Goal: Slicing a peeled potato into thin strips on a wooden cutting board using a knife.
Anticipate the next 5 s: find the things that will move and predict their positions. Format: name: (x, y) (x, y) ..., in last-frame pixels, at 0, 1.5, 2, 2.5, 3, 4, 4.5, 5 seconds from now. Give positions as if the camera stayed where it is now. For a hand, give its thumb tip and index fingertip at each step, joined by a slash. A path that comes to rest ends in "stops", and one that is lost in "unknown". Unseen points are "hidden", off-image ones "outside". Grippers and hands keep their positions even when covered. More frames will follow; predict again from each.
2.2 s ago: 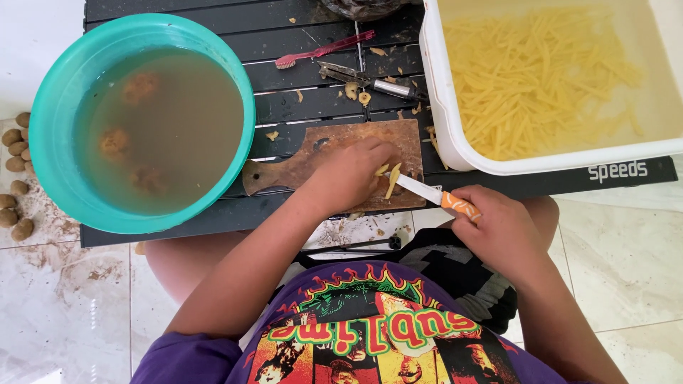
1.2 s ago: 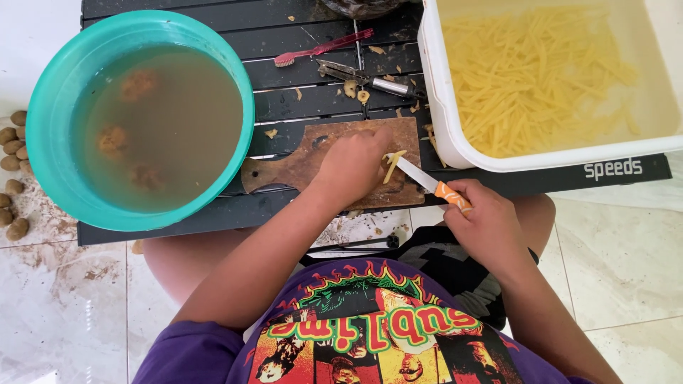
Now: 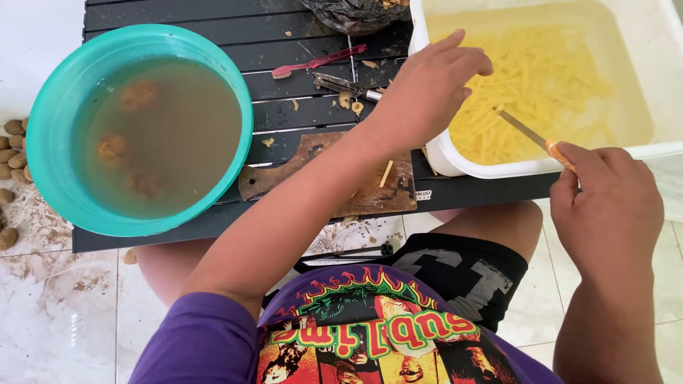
knife with orange handle: (542, 143) (582, 120) (543, 127) (404, 175) (388, 185) (384, 184) (381, 192) (418, 191)
bunch of thin potato strips: (385, 174) (385, 174) (385, 174) (385, 174) (369, 158) (367, 157) (369, 164) (380, 170)
left hand: (461, 91)/(483, 75) (423, 101)/(436, 74) (358, 162)/(358, 163) (363, 175)/(360, 167) (363, 185)/(365, 170) (364, 183)/(367, 166) (363, 187)/(365, 166) (363, 184)/(359, 162)
right hand: (578, 170)/(557, 144) (613, 153)/(614, 128) (570, 164)/(578, 139) (419, 206)/(421, 179) (402, 215)/(398, 186) (400, 221)/(393, 190) (400, 226)/(386, 197) (434, 219)/(431, 189)

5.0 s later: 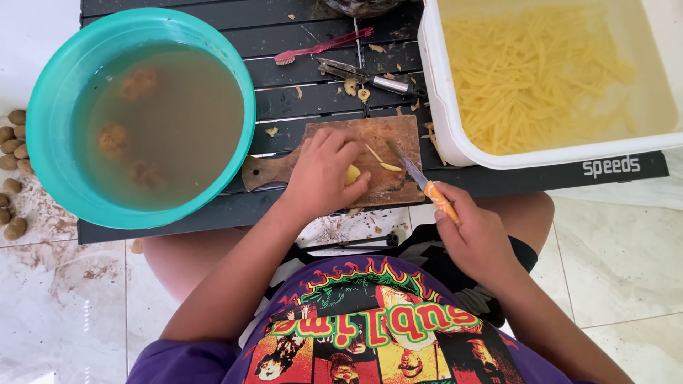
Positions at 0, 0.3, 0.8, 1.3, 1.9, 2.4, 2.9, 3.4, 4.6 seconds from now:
knife with orange handle: (424, 183) (426, 171) (421, 172) (416, 174) (552, 121) (565, 125) (387, 184) (378, 182) (372, 184)
peeled potato chunk: (350, 174) (350, 174) (350, 174) (350, 174) (346, 177) (339, 161) (352, 166) stops
bunch of thin potato strips: (384, 162) (393, 167) (369, 156) (369, 154) (509, 58) hidden hidden hidden hidden
left hand: (366, 177)/(363, 154) (390, 193)/(394, 177) (371, 175)/(362, 168) (369, 184)/(362, 159) (342, 186)/(349, 162) (350, 170)/(332, 152) (354, 183)/(351, 169) (357, 176)/(352, 169) (356, 175)/(353, 169)
right hand: (439, 213)/(436, 182) (442, 195)/(438, 167) (453, 182)/(440, 170) (448, 181)/(433, 171) (571, 160)/(579, 131) (581, 169)/(606, 133) (401, 221)/(400, 189) (390, 219)/(388, 187) (383, 225)/(379, 193)

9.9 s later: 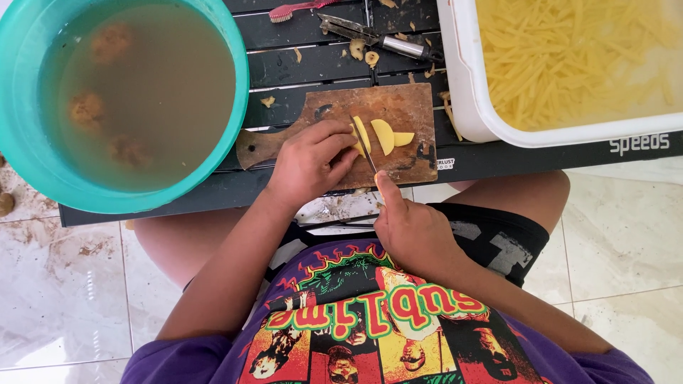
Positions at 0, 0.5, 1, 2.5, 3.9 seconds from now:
peeled potato chunk: (357, 140) (356, 140) (353, 144) (345, 143) (342, 142)
left hand: (356, 149)/(357, 145) (356, 149)/(356, 140) (352, 155)/(348, 144) (347, 150)/(341, 150) (343, 151)/(340, 150)

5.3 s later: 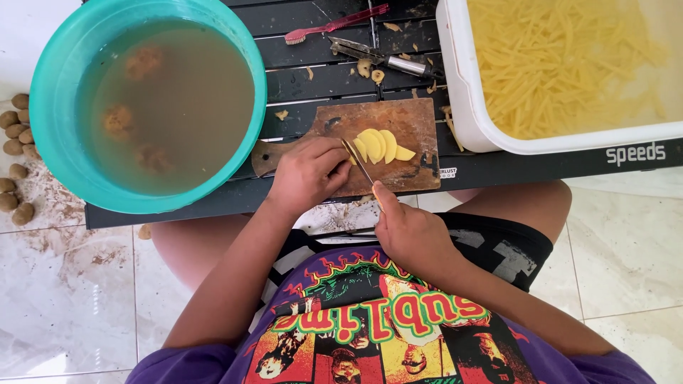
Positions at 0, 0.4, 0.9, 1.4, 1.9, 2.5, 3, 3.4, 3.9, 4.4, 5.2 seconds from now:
knife with orange handle: (369, 179) (365, 182) (375, 180) (368, 181) (367, 181) (364, 181) (380, 192) (378, 186) (380, 186) (375, 190) (360, 185)
left hand: (349, 158)/(347, 160) (349, 159)/(347, 160) (348, 158)/(346, 160) (347, 158)/(345, 161) (347, 157)/(345, 161) (347, 157)/(346, 159) (348, 158)/(346, 159) (350, 162)/(349, 147) (337, 156)/(338, 161) (342, 170)/(339, 168) (341, 165)/(337, 168)
right hand: (384, 217)/(378, 187) (377, 217)/(370, 187) (388, 217)/(384, 188) (383, 217)/(377, 187) (381, 217)/(374, 187) (378, 217)/(370, 187) (397, 224)/(390, 192) (397, 219)/(384, 196) (399, 212)/(387, 187) (388, 213)/(383, 186) (375, 216)/(365, 190)

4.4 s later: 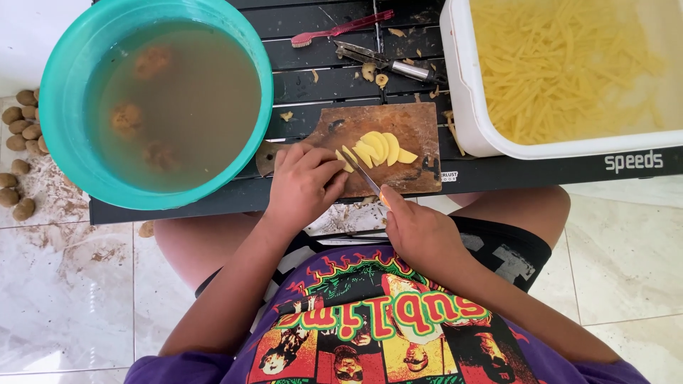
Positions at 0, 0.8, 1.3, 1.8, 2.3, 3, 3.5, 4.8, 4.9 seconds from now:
knife with orange handle: (377, 191) (362, 186) (368, 188) (394, 202) (395, 199) (374, 195) (369, 191) (378, 198) (380, 200)
left hand: (345, 171)/(342, 169) (344, 166)/(341, 169) (344, 165)/(341, 169) (344, 170)/(344, 157) (348, 156)/(347, 150) (343, 165)/(334, 158) (337, 166)/(335, 169) (336, 166)/(331, 165) (336, 167)/(332, 160)
right hand: (390, 214)/(385, 188) (376, 216)/(367, 191) (382, 217)/(374, 193) (412, 230)/(401, 202) (411, 226)/(402, 197) (389, 222)/(382, 194) (390, 218)/(378, 198) (400, 226)/(390, 208) (406, 228)/(393, 209)

